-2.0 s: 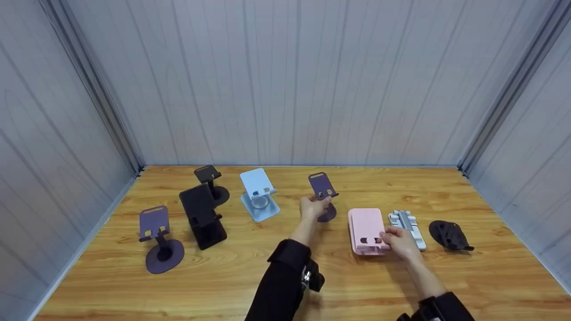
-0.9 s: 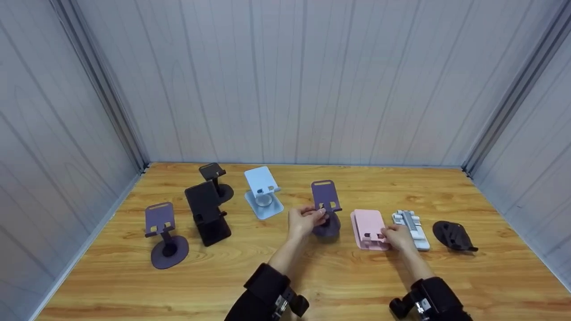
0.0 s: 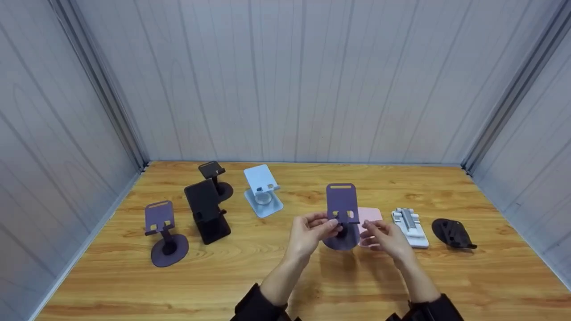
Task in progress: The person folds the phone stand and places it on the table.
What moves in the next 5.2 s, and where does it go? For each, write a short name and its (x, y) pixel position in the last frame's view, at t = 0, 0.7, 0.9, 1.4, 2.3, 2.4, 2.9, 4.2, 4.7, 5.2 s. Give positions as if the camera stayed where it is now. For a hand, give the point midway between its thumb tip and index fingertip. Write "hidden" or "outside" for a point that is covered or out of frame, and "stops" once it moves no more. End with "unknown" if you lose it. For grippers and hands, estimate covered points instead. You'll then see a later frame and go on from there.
purple phone stand with round base: (343, 215) (347, 227) (342, 229) (334, 234) (334, 240) (334, 240) (338, 242) (336, 241) (341, 237) (344, 234)
left hand: (332, 217) (334, 233) (329, 227) (323, 224) (324, 232) (324, 233) (328, 238) (326, 236) (326, 226) (329, 227)
right hand: (361, 223) (350, 237) (348, 238) (342, 238) (341, 240) (341, 239) (345, 235) (342, 231) (348, 229) (350, 227)

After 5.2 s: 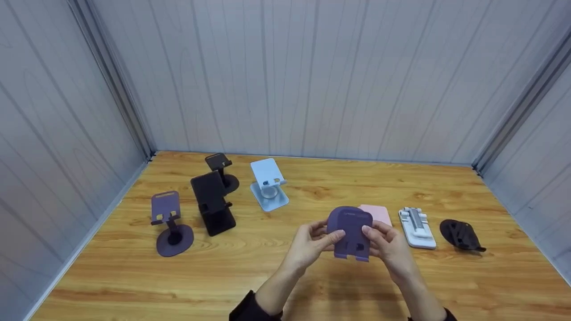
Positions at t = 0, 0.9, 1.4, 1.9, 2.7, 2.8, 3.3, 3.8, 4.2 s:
purple phone stand with round base: (351, 232) (345, 236) (344, 236) (342, 236) (339, 237) (337, 236) (331, 227) (330, 224) hidden
left hand: (336, 224) (333, 231) (332, 229) (327, 233) (328, 236) (327, 236) (321, 227) (270, 182) unknown
right hand: (357, 225) (351, 229) (350, 229) (348, 230) (350, 227) (352, 226) (340, 221) (339, 217) unknown

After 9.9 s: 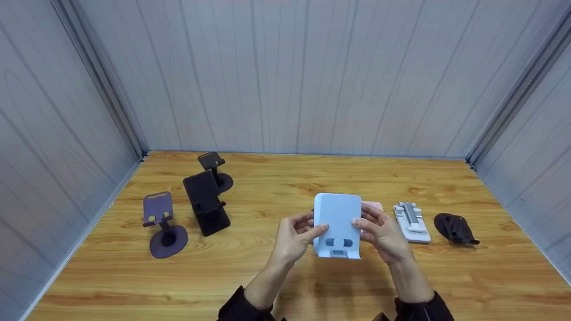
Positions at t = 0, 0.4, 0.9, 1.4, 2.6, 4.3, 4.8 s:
light blue phone stand: (338, 226) (338, 226) (335, 226) (330, 220) (347, 235) hidden hidden
black phone stand with rectangular base: (206, 203) (206, 203) (206, 203) (206, 203) (206, 203) (208, 203) (236, 197)
left hand: (321, 219) (320, 220) (318, 219) (313, 214) (268, 199) (187, 186) (218, 182)
right hand: (351, 212) (351, 212) (349, 212) (354, 207) (359, 226) unknown

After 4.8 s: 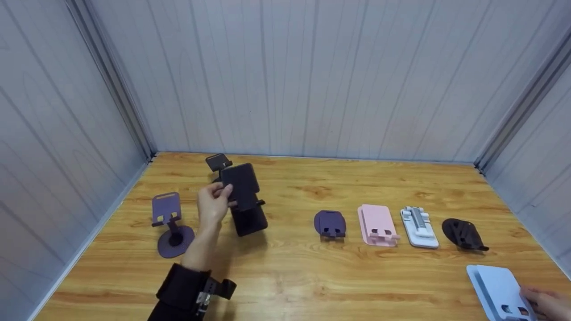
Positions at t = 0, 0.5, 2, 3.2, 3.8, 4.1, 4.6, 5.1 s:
black phone stand with rectangular base: (244, 199) (283, 216) (336, 235) (336, 236) (332, 238) stops
left hand: (226, 183) (267, 199) (326, 220) (327, 229) (321, 224) (319, 223) (315, 219) (313, 203)

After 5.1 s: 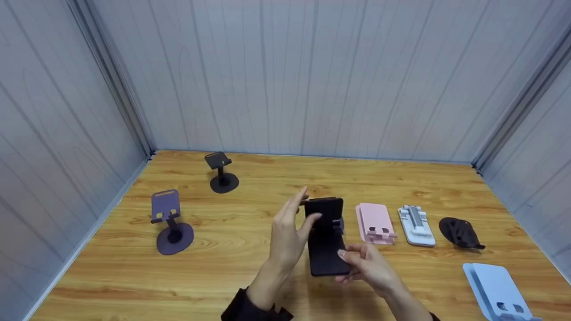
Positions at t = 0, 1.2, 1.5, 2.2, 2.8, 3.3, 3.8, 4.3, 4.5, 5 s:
black phone stand with rectangular base: (327, 236) (338, 236) (343, 234) (348, 230) (350, 230) (354, 221) (351, 222) (350, 223) (350, 226) (380, 244)
left hand: (311, 200) (319, 214) (325, 221) (332, 229) (336, 232) (332, 217) (334, 224) (332, 229) (333, 230) (280, 212)
right hand: (333, 251) (344, 240) (348, 238) (355, 229) (358, 227) (364, 224) (361, 225) (356, 226) (358, 229) (387, 244)

